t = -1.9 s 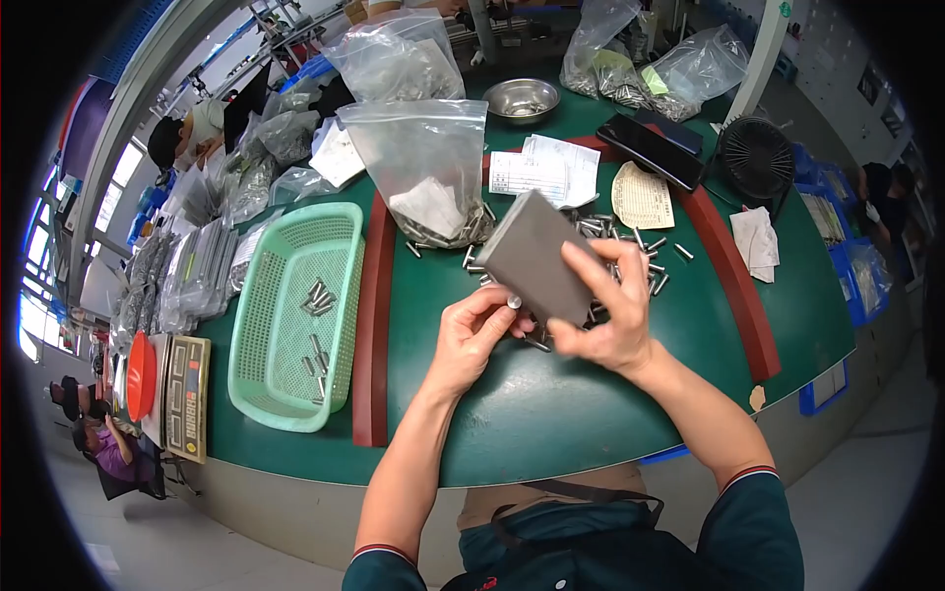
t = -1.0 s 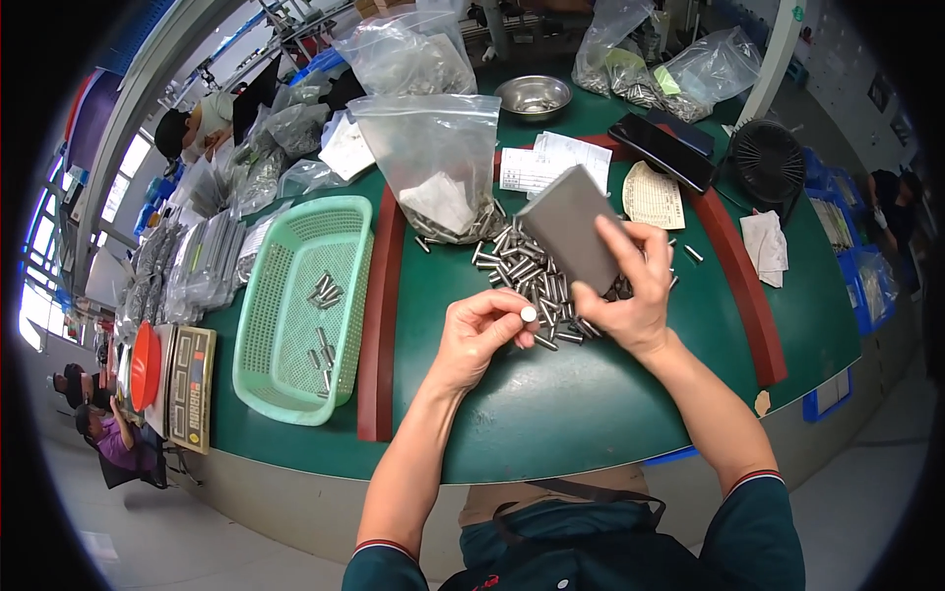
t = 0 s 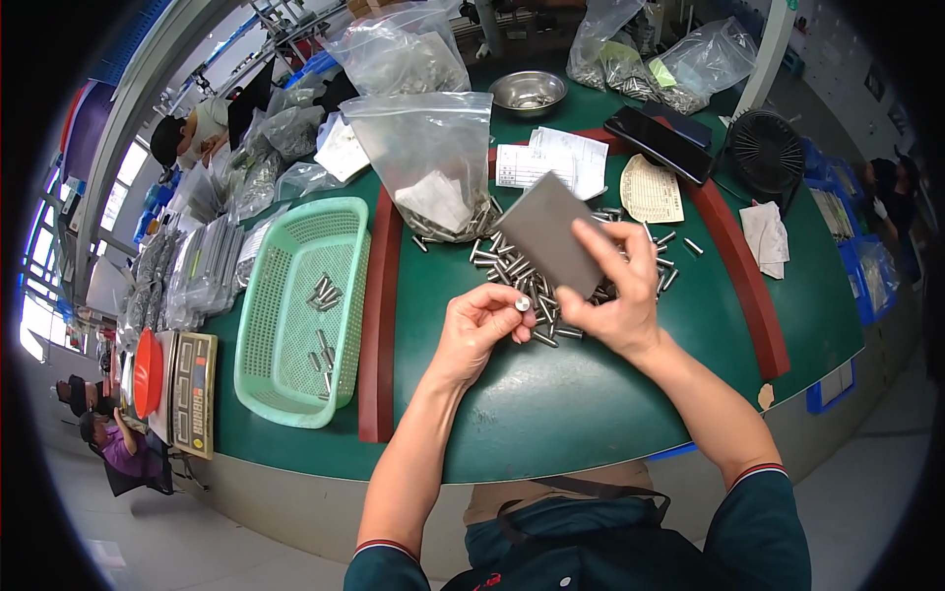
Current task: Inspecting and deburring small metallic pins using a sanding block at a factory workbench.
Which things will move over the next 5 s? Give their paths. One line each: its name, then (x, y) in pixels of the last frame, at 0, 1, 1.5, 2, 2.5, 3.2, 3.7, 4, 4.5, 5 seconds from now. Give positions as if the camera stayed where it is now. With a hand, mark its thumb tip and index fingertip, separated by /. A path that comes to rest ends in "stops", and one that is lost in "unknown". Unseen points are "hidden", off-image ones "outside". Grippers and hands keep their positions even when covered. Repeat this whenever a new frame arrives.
gray sanding block: (555, 236) (547, 256) (564, 231) (567, 229) (553, 244) (569, 229) (565, 232) (562, 235) (562, 229) (504, 330)
right hand: (564, 292)/(578, 224) (565, 315)/(574, 248) (574, 296)/(586, 223) (574, 293)/(589, 221) (566, 305)/(576, 234) (576, 288)/(589, 220) (572, 291)/(586, 223) (570, 294)/(584, 225) (569, 285)/(583, 220) (533, 387)/(522, 322)

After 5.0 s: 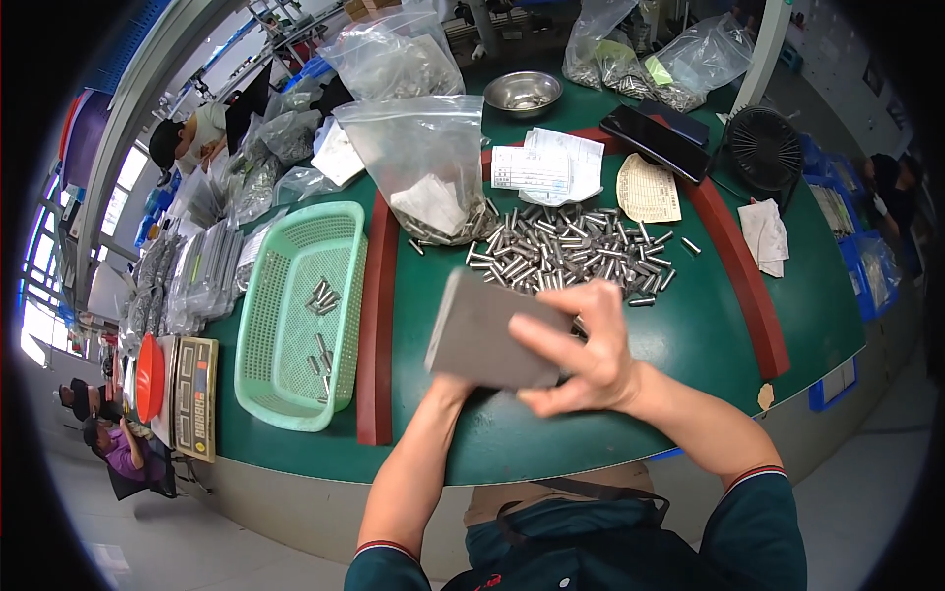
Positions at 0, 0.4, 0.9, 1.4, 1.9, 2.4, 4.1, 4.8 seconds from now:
gray sanding block: (498, 332) (563, 227) (563, 230) (513, 305) (534, 273) (538, 249) (582, 214) (581, 215)
small metal pin: (519, 303) (522, 304) (519, 304) (521, 307) (523, 309) (525, 312) (509, 295) (502, 294)
left hand: (506, 326)/(510, 301) (519, 311)/(531, 302) (515, 306)/(525, 297) (507, 313)/(510, 293) (516, 325)/(522, 314) (524, 318)/(521, 307) (506, 305)/(507, 279) (488, 291)/(500, 272)
right hand: (527, 389)/(514, 325) (572, 284)/(586, 220) (571, 287)/(583, 221) (540, 360)/(531, 296) (555, 333)/(555, 262) (555, 307)/(561, 238) (586, 273)/(603, 206) (586, 273)/(602, 207)

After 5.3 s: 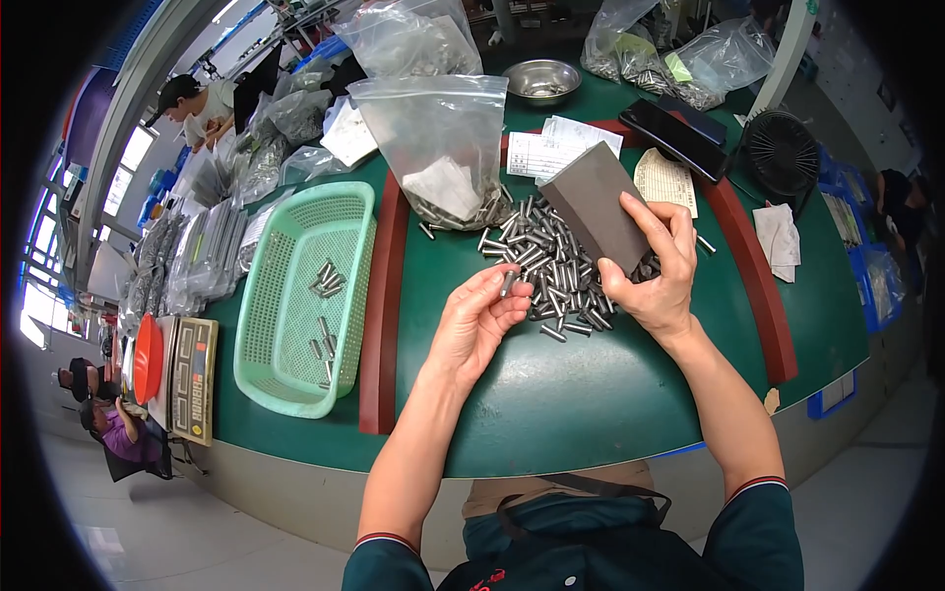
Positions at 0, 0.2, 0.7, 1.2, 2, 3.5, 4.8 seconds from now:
left hand: (492, 274)/(508, 266) (494, 272)/(511, 269) (495, 272)/(511, 270) (484, 270)/(497, 268) (475, 268)/(504, 281) (517, 292)/(522, 271) (522, 293)/(521, 268)

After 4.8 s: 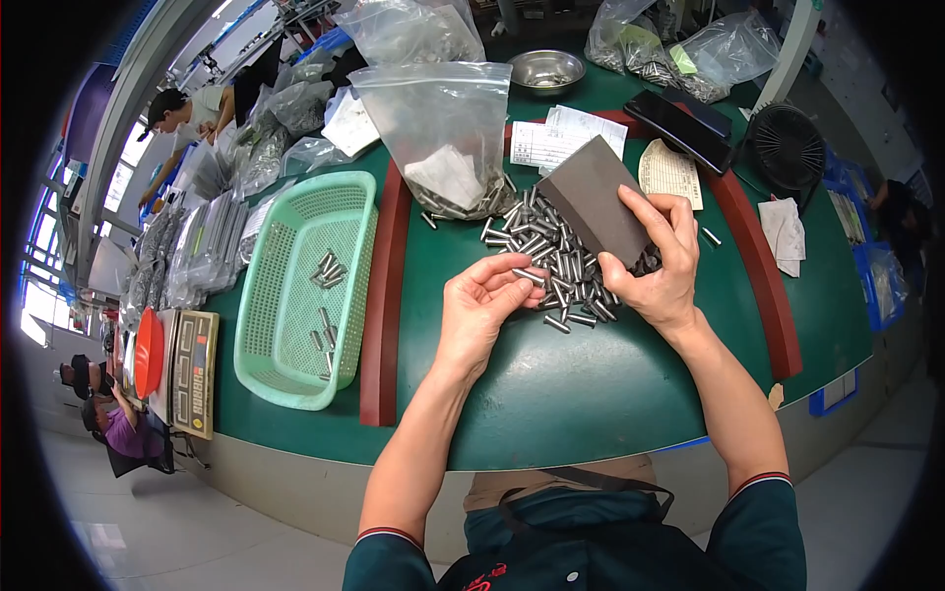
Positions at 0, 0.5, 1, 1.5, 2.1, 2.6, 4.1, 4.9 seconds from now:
small metal pin: (529, 276) (507, 266) (500, 259) (520, 269) (404, 282) (314, 295) stops
small metal pin: hidden hidden hidden hidden hidden (515, 279) (487, 253) (501, 260)
left hand: (526, 283)/(525, 258) (484, 259)/(498, 264) (496, 260)/(497, 263) (523, 280)/(516, 262) (320, 270)/(311, 251) (512, 290)/(499, 285) (465, 260)/(474, 256) (480, 264)/(492, 253)

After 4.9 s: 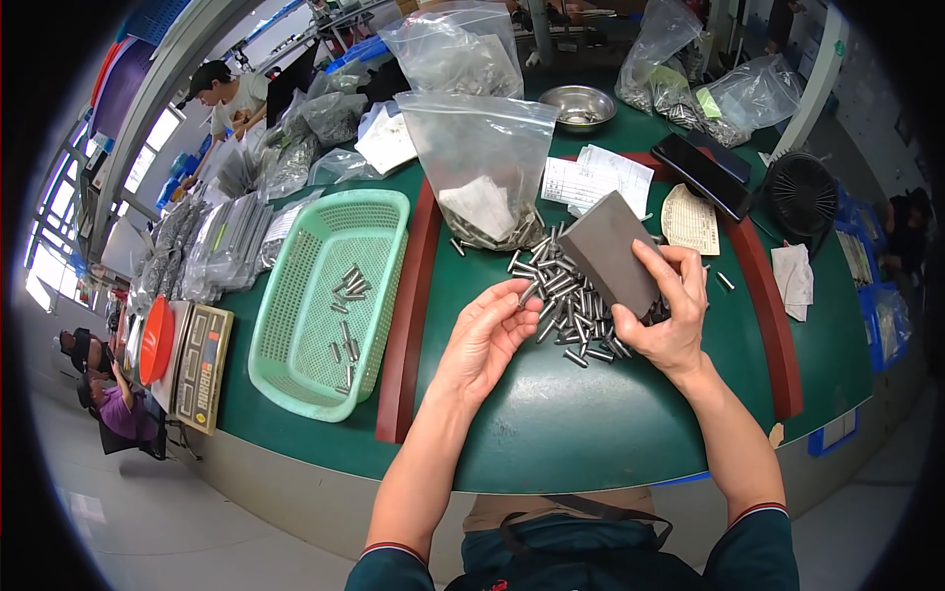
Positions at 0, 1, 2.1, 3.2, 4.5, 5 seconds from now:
small metal pin: (527, 294) (541, 304) (552, 315) (556, 311) (526, 319) (530, 316)
left hand: (507, 296)/(518, 286) (522, 309)/(533, 300) (536, 316)/(546, 310) (548, 322)/(549, 304) (546, 322)/(532, 281) (546, 323)/(520, 267)
right hand: (616, 314)/(633, 248) (611, 322)/(621, 254) (604, 318)/(617, 248) (616, 299)/(637, 240) (629, 297)/(651, 236) unknown

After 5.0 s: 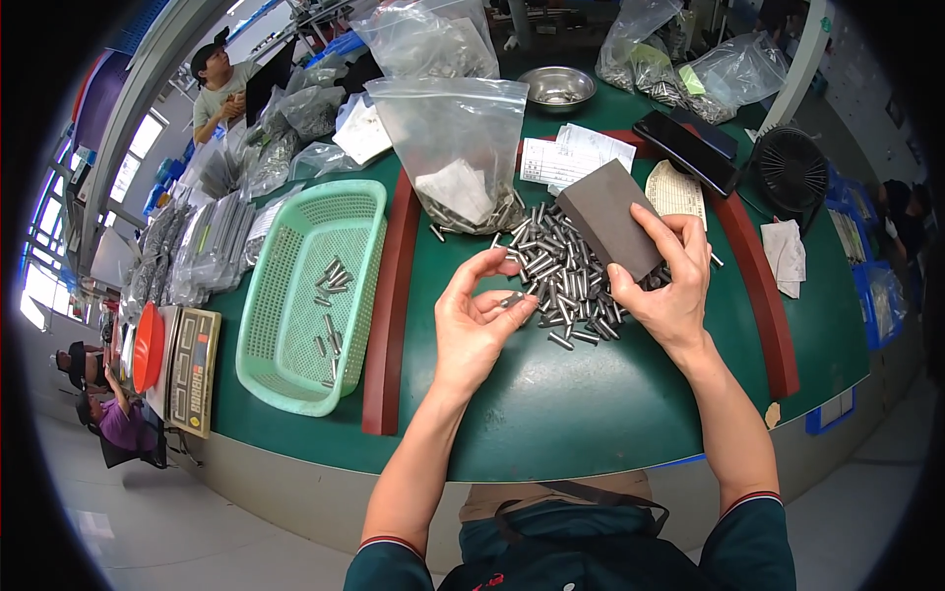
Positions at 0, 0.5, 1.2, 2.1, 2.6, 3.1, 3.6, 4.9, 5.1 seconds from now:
gray sanding block: (613, 221) (613, 221) (611, 222) (610, 223) (607, 226) (575, 249) (536, 318) (563, 271) (526, 327)
small metal pin: (512, 298) (509, 298) (517, 294) (521, 298) (513, 290) (513, 287) hidden (538, 310) hidden
left hand: (529, 305)/(500, 248) (527, 310)/(512, 274) (512, 307)/(503, 287) (513, 310)/(508, 294) (500, 294)/(511, 267) (501, 289)/(514, 276) (512, 304)/(512, 287) (524, 305)/(527, 292) (515, 305)/(525, 290)

